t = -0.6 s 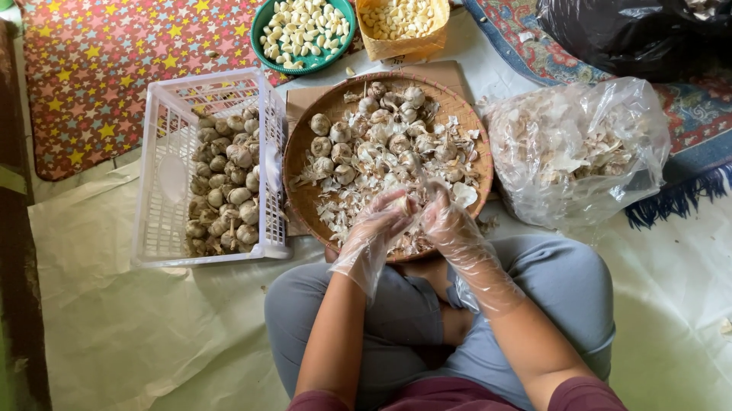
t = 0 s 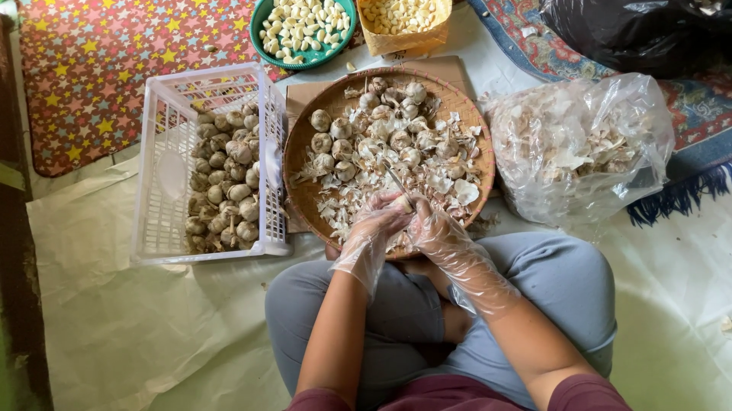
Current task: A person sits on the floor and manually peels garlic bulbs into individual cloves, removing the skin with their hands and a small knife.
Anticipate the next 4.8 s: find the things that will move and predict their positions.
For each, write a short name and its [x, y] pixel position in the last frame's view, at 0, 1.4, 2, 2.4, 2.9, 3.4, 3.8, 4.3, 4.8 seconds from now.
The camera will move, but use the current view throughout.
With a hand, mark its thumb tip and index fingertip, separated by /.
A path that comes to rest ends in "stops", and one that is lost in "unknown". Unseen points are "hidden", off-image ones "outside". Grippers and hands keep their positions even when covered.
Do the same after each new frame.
small black-handled knife: [403, 191] hidden [441, 173] [414, 187] [418, 167] [422, 145] [407, 184] hidden hidden
left hand: [395, 202]/[402, 198] [403, 210]/[398, 199] [409, 218]/[409, 198] [415, 216]/[411, 196] [364, 193]/[360, 185] [360, 189]/[357, 181] [341, 186]/[341, 180] [327, 190]/[326, 183] [322, 189]/[319, 181]
right hand: [424, 212]/[421, 193] [418, 215]/[419, 196] [441, 198]/[444, 186] [413, 210]/[417, 209] [402, 181]/[409, 188] [423, 139]/[416, 126] [414, 203]/[419, 208] [408, 225]/[404, 217] [403, 218]/[403, 208]

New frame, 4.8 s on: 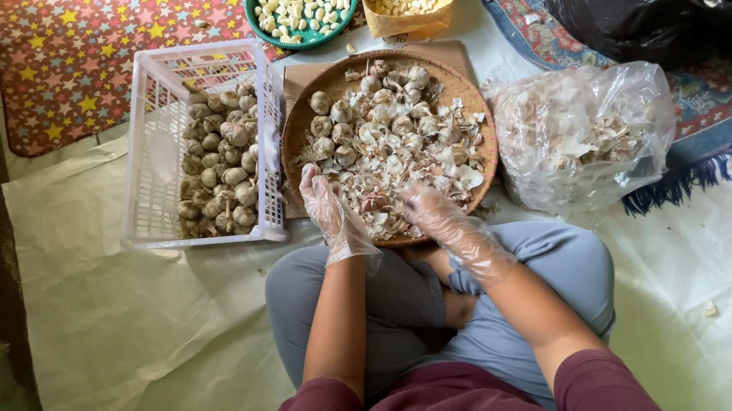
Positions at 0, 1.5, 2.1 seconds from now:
left hand: [318, 175]/[315, 168] [405, 187]/[408, 179] [415, 190]/[413, 189]
right hand: [400, 205]/[399, 196] [424, 188]/[427, 168] [409, 192]/[417, 188]

